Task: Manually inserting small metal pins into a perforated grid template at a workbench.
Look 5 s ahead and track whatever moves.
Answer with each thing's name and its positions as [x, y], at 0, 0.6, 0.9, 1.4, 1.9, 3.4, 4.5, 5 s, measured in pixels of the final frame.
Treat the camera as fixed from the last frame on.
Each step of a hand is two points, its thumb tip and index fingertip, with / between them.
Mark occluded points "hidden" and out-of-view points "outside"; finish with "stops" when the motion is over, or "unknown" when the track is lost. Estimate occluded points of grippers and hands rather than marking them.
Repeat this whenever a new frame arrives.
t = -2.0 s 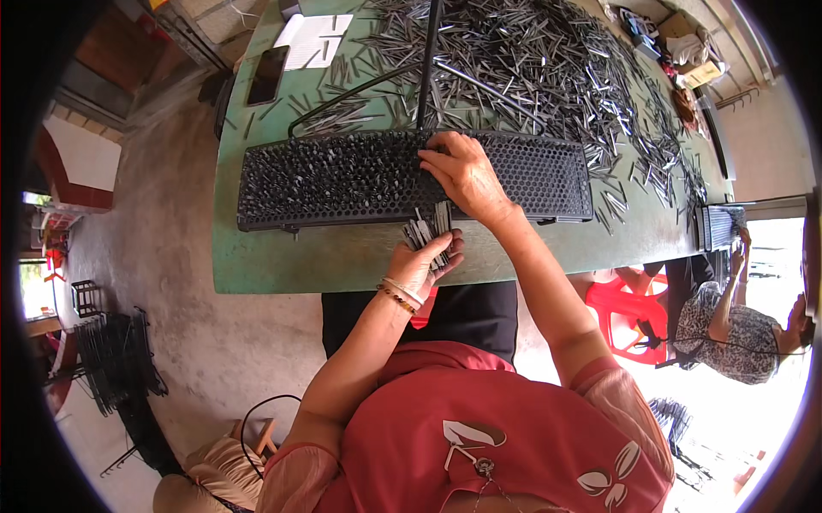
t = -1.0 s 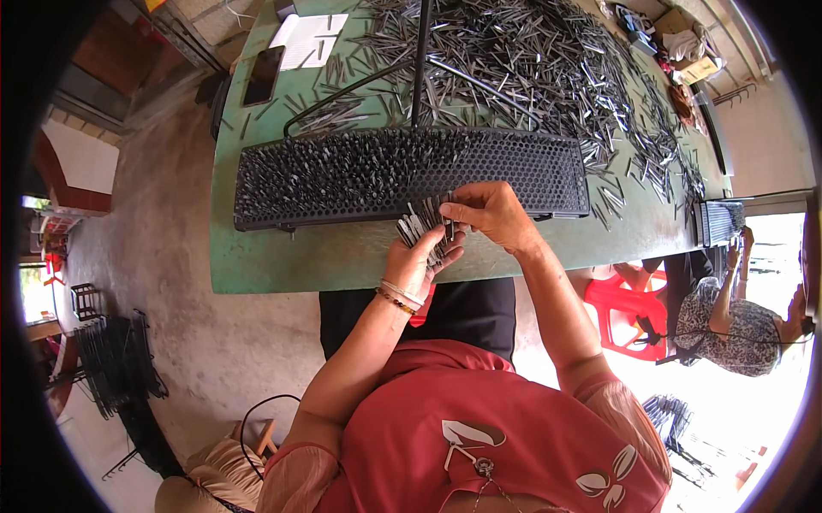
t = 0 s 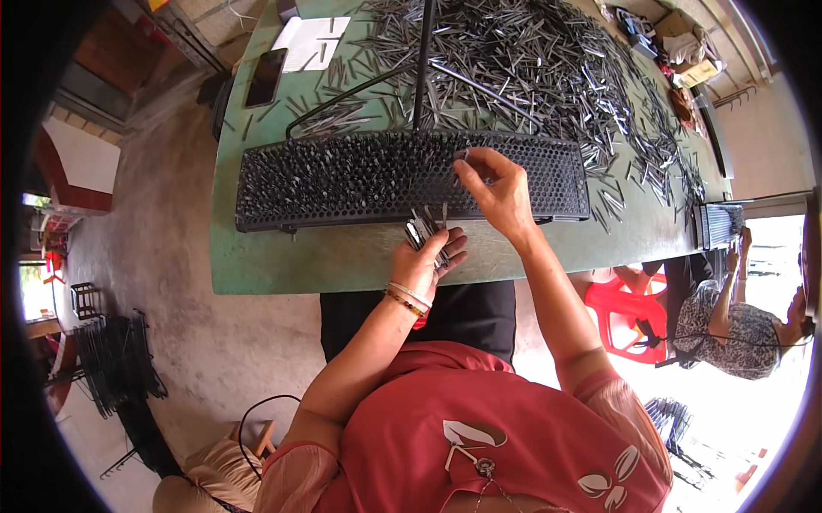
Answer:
right hand: [459, 169]/[465, 158] [450, 163]/[454, 151] [446, 164]/[451, 151] [450, 165]/[453, 152] [452, 207]/[453, 200] [430, 170]/[434, 160] [448, 208]/[448, 206] [434, 163]/[436, 151]

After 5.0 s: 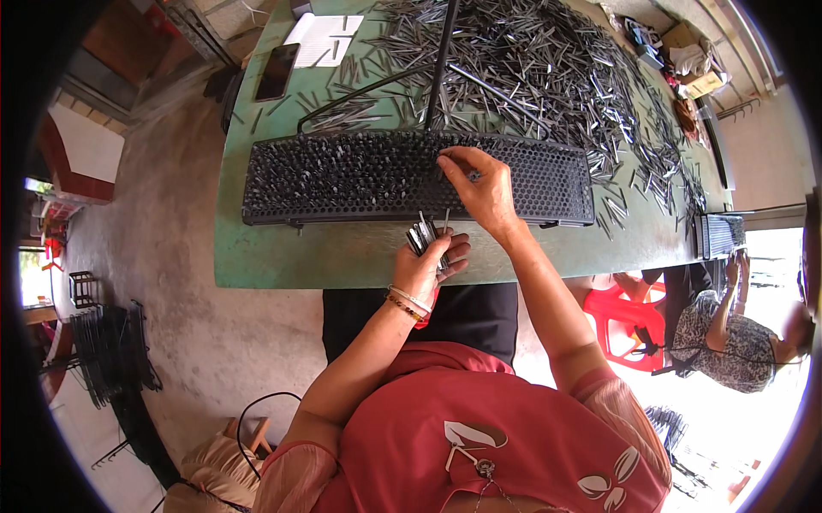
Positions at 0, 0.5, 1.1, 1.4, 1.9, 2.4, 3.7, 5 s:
right hand: [443, 163]/[446, 152] [439, 170]/[439, 152] [443, 175]/[441, 159] [436, 181]/[430, 169] [450, 212]/[448, 209] [459, 157]/[460, 146] [456, 194]/[456, 190] [441, 178]/[441, 167]

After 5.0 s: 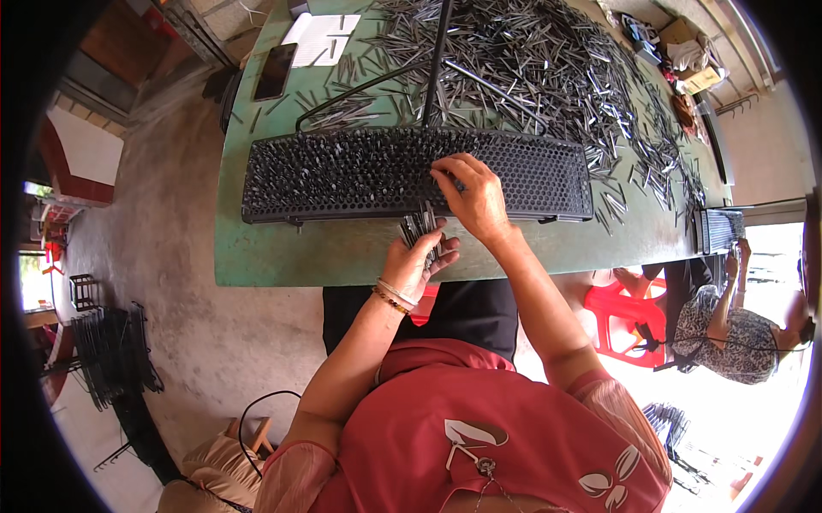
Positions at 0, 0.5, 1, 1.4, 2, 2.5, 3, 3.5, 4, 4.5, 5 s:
right hand: [440, 174]/[439, 163] [437, 177]/[435, 168] [447, 177]/[445, 168] [441, 190]/[443, 179] [444, 182]/[444, 177] [425, 174]/[427, 161] [421, 182]/[421, 168] [423, 183]/[423, 169] [420, 184]/[416, 166] [430, 195]/[429, 184] [434, 211]/[436, 207]

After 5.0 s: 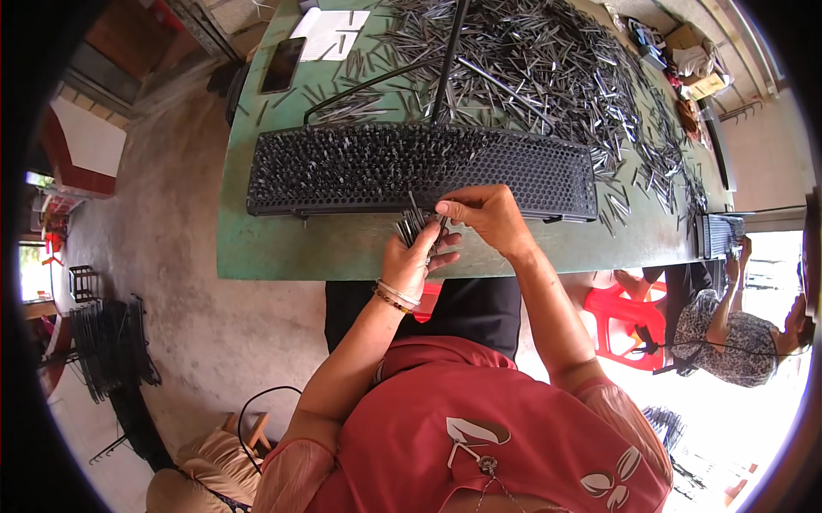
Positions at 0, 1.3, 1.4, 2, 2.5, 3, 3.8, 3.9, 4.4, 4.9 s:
bundle of metal pins: [416, 228] [410, 235] [412, 234] [413, 232] [413, 235] [417, 234] [427, 228] [426, 229] [427, 228] [433, 227]
left hand: [433, 223]/[441, 219] [428, 231]/[434, 229] [428, 231]/[433, 228] [432, 231]/[436, 226] [434, 232]/[435, 228] [441, 231]/[442, 225] [446, 229]/[450, 224] [445, 230]/[449, 225] [445, 230]/[450, 222] [453, 226]/[457, 223]
right hand: [441, 208]/[443, 204] [417, 177]/[420, 167] [416, 178]/[419, 168] [417, 185]/[415, 173] [416, 187]/[417, 176] [434, 219]/[441, 217] [457, 163]/[459, 145] [455, 165]/[457, 149] [448, 191]/[451, 183] [464, 154]/[468, 142]

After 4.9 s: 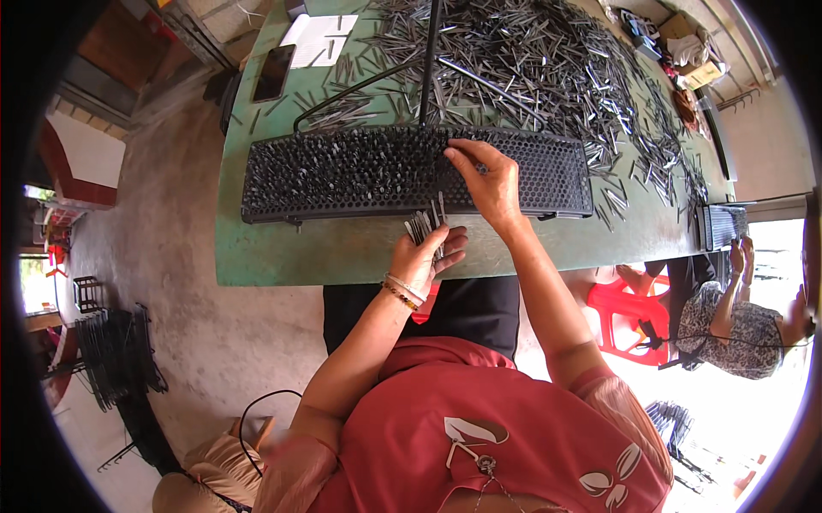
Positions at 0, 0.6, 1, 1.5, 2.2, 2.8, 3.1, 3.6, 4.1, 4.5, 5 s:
bundle of metal pins: [425, 228] [420, 229] [419, 231] [414, 232] [412, 229] [412, 232] stops
left hand: [445, 227]/[450, 223] [439, 229]/[444, 227] [440, 228]/[444, 224] [432, 231]/[438, 227] [431, 230]/[436, 223] [430, 232]/[434, 225] [426, 237]/[431, 228] [424, 233]/[429, 223] [426, 233]/[433, 226] stops
right hand: [452, 155]/[456, 142] [446, 176]/[449, 161] [442, 186]/[442, 177] [429, 170]/[432, 154] [434, 187]/[439, 171] [433, 177]/[437, 162] [419, 183]/[421, 170] [423, 193]/[425, 181] [439, 190]/[441, 183] [428, 177]/[432, 163] [431, 181]/[433, 166]

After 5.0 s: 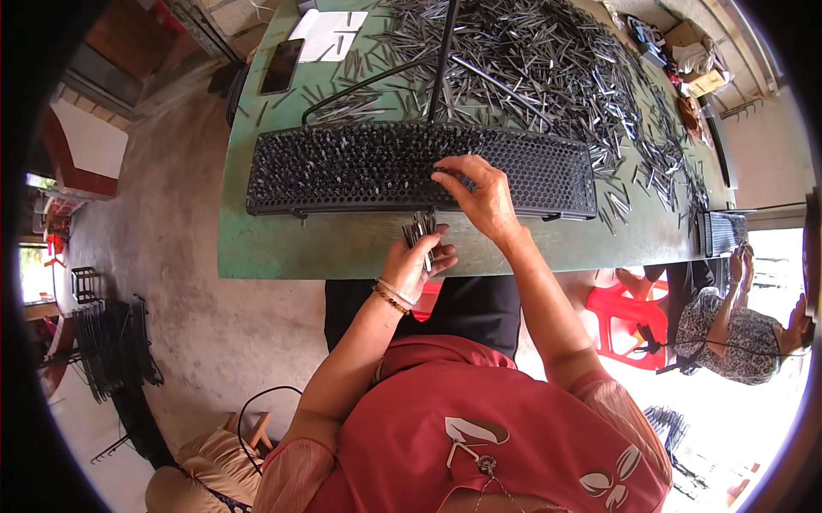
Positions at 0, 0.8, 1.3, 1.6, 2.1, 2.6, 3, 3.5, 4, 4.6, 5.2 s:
bundle of metal pins: [420, 232] [421, 233] [420, 232] [415, 230] [398, 234] [405, 237] [408, 238] [406, 235] [403, 236] [407, 238] [413, 239]
left hand: [434, 234]/[441, 228] [435, 236]/[444, 230] [434, 233]/[443, 227] [430, 233]/[439, 225] [414, 230]/[424, 224] [420, 235]/[431, 230] [423, 237]/[435, 230] [417, 238]/[434, 229] [420, 228]/[431, 223] [422, 233]/[435, 228] [428, 237]/[441, 231]
right hand: [440, 178]/[443, 163] [435, 184]/[436, 169] [439, 184]/[438, 168] [438, 190]/[438, 175] [431, 191]/[436, 184] [409, 185]/[413, 170] [408, 191]/[410, 180] [419, 210]/[423, 202] [437, 195]/[439, 192] [434, 179]/[436, 165] [427, 193]/[428, 179]

